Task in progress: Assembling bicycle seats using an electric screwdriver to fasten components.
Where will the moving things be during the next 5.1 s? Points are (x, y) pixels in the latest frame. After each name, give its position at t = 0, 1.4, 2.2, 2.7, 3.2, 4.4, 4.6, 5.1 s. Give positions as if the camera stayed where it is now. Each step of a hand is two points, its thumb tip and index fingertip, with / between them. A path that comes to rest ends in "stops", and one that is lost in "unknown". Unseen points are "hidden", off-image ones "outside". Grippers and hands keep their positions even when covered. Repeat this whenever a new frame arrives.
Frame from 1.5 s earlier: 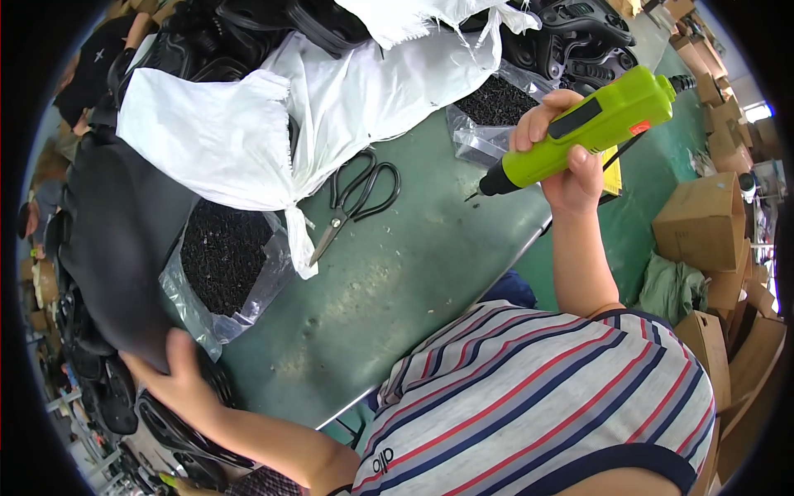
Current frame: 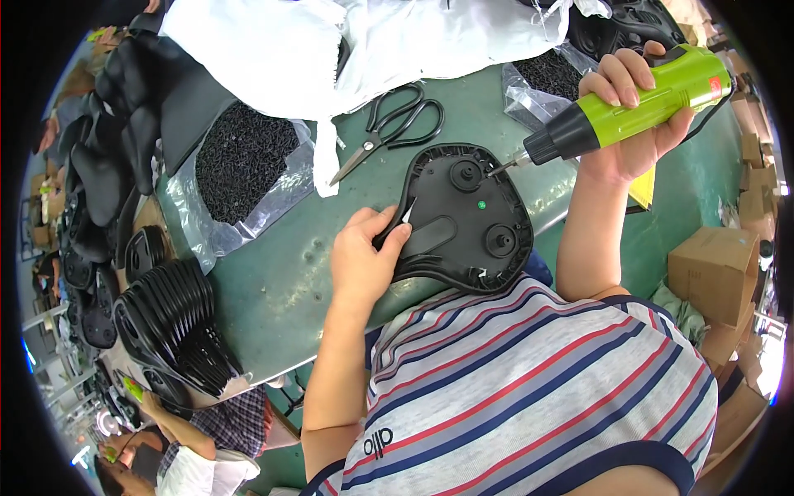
green electric screwdriver: hidden (690, 173) (677, 171) (712, 181) (710, 160) (370, 134) (335, 224) (320, 262)
black padded bicycle seat: (457, 223) (472, 227) (472, 227) (472, 227) (473, 212) (442, 230) (445, 231) (452, 244)
black plastic seat base shell: hidden outside outside (446, 213) (462, 203) (454, 214) (455, 214) (460, 230)
left hand: (408, 233)/(395, 211) outside outside (471, 126)/(493, 131) (486, 293)/(506, 234) (360, 250)/(365, 231) (360, 246)/(367, 230) (356, 244)/(367, 232)

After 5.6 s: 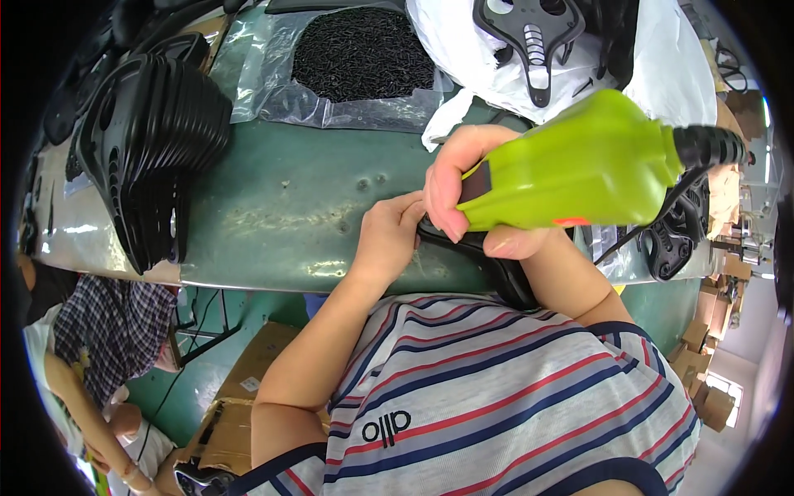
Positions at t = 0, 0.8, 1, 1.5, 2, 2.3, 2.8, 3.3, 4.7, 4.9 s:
green electric screwdriver: (571, 171) (706, 257) (696, 257) (691, 281) (691, 277) (694, 269) (686, 261) (689, 298) (678, 275) (677, 271)
black padded bicycle seat: (490, 260) (483, 245) (483, 245) (483, 245) (483, 245) (483, 245) (483, 245) (483, 245) (514, 241) (520, 238)
black plastic seat base shell: (486, 254) (483, 240) (483, 240) (483, 240) (483, 240) (483, 240) (483, 240) (483, 240) (514, 237) (519, 234)
left hand: (420, 203)/(431, 199) (378, 150)/(374, 152) (355, 81)/(345, 72) (345, 71)/(333, 66) (355, 30)/(357, 33) (552, 192)/(543, 214) (560, 215)/(550, 228) (550, 204)/(544, 224) (524, 268)/(537, 244) (519, 265)/(536, 242)
right hand: (483, 254)/(448, 183) (691, 323)/(689, 279) (682, 311)/(685, 241) (694, 320)/(697, 265) (698, 313)/(698, 259) (725, 300)/(725, 260) (714, 294)/(714, 249) (690, 342)/(697, 296) (646, 291)/(638, 242) (650, 291)/(640, 249)

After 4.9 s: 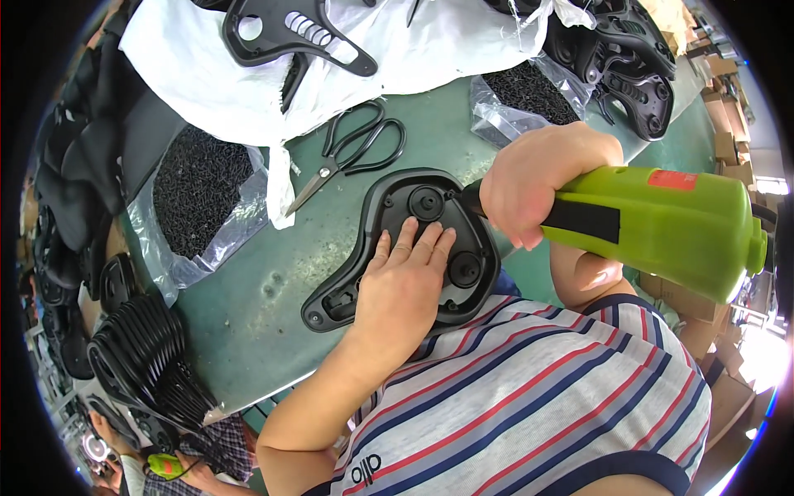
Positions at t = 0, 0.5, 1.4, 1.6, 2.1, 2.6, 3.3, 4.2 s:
green electric screwdriver: (627, 221) (621, 218) (616, 183) (618, 213) (521, 218) (690, 197) (651, 230) (631, 263)
black padded bicycle seat: (409, 254) (412, 251) (427, 285) stops
black plastic seat base shell: (409, 248) (412, 245) (426, 276) stops
left hand: (439, 269)/(447, 231) (439, 271)/(449, 232) (278, 161)/(271, 154) (247, 169)/(235, 166) (188, 173)/(188, 171) (384, 223)/(403, 238) (411, 221)/(434, 235) (419, 209)/(436, 191)
right hand: (578, 284)/(534, 221) (566, 262)/(520, 215) (565, 272)/(503, 187) (557, 300)/(511, 231) (478, 285)/(457, 231) (739, 233)/(706, 164) (720, 276)/(705, 207) (679, 300)/(671, 229)

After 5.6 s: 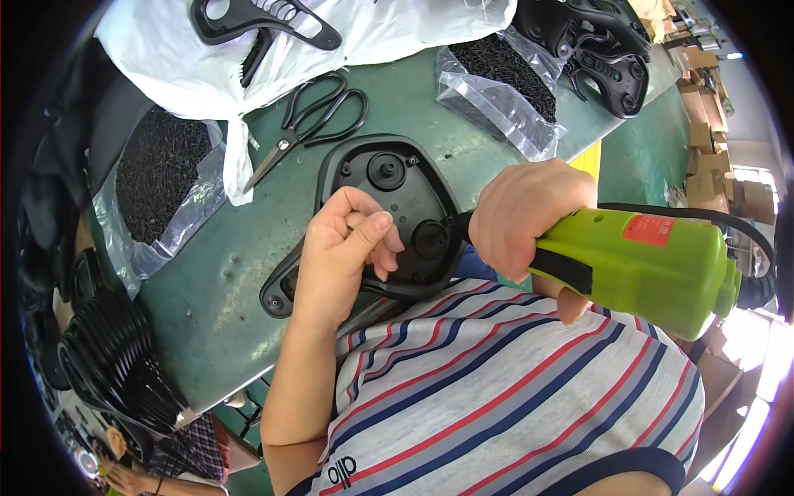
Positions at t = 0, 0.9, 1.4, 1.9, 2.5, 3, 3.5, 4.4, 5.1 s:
green electric screwdriver: (614, 260) (593, 126) (610, 168) (547, 158) (374, 30) (449, 82) (525, 90) (570, 171) (579, 402)
black padded bicycle seat: (378, 223) (364, 232) (364, 232) (353, 235) (355, 236) (365, 227) (372, 235) (372, 235) (375, 215)
black plastic seat base shell: (382, 216) (363, 226) (363, 226) (352, 228) (353, 227) (355, 224) (370, 228) (370, 228) (372, 219)
left hand: (379, 213)/(380, 222) (381, 223)/(391, 228) (388, 206)/(409, 212) (393, 223)/(416, 216) (413, 224)/(421, 236) (425, 206)/(426, 184) (346, 236)/(319, 204) (362, 244)/(348, 169) (341, 196)/(314, 161)
right hand: (554, 319)/(520, 281) (684, 125)/(624, 61) (685, 265)/(649, 154) (482, 279)/(359, 179) (358, 195)/(283, 127) (570, 37)/outside (724, 115)/outside (672, 231)/(575, 131) (556, 443)/(463, 435)

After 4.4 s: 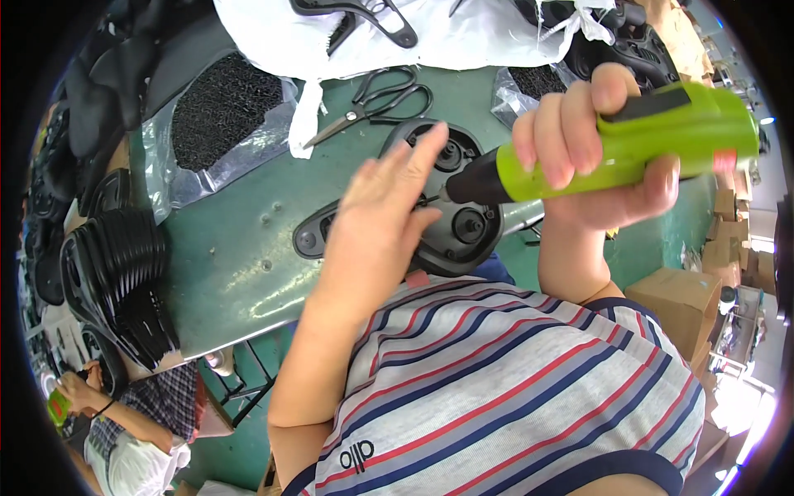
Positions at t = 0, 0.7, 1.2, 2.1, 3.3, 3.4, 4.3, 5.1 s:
green electric screwdriver: (614, 143) (627, 317) (618, 328) (583, 323) (596, 200) (587, 173) (355, 189) (507, 131)
black padded bicycle seat: (422, 208) (422, 199) (419, 202) (436, 196) (351, 152) (280, 166) outside hidden
black plastic seat base shell: (422, 203) (423, 197) (418, 199) (428, 193) (350, 165) (273, 187) hidden hidden
left hand: (416, 209)/(428, 132) (401, 168)/(384, 131) (403, 168)/(385, 132) (413, 165)/(393, 131) (327, 144)/(306, 159) (235, 194)/(230, 200) outside unknown
right hand: (686, 199)/(619, 112) (589, 399)/(525, 341) (541, 392)/(512, 331) (564, 375)/(518, 339) (682, 190)/(661, 177) (694, 151)/(664, 130) (376, 168)/(309, 144) (489, 153)/(459, 105)

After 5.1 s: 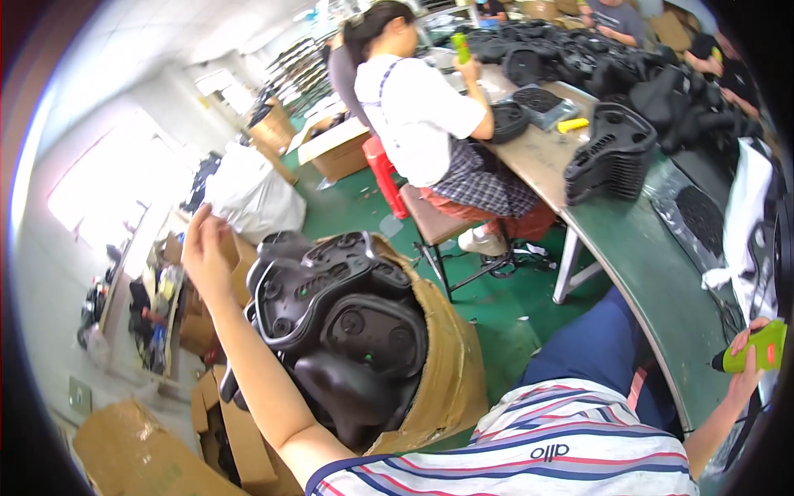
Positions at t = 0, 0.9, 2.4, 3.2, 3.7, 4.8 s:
green electric screwdriver: (753, 351) (732, 413) hidden hidden hidden hidden
black padded bicycle seat: hidden (692, 126) (720, 353) (733, 349) (717, 356) (722, 348)
black plastic seat base shell: (762, 256) (762, 256) (762, 256) hidden (720, 358) (724, 347)
left hand: (215, 224)/(216, 208) (704, 171)/(700, 163) (679, 321)/(692, 314) (767, 267)/(772, 263) (693, 358)/(710, 371) (707, 232)/(711, 223)
right hand: (747, 347)/(752, 328) (723, 399)/(731, 388) unknown

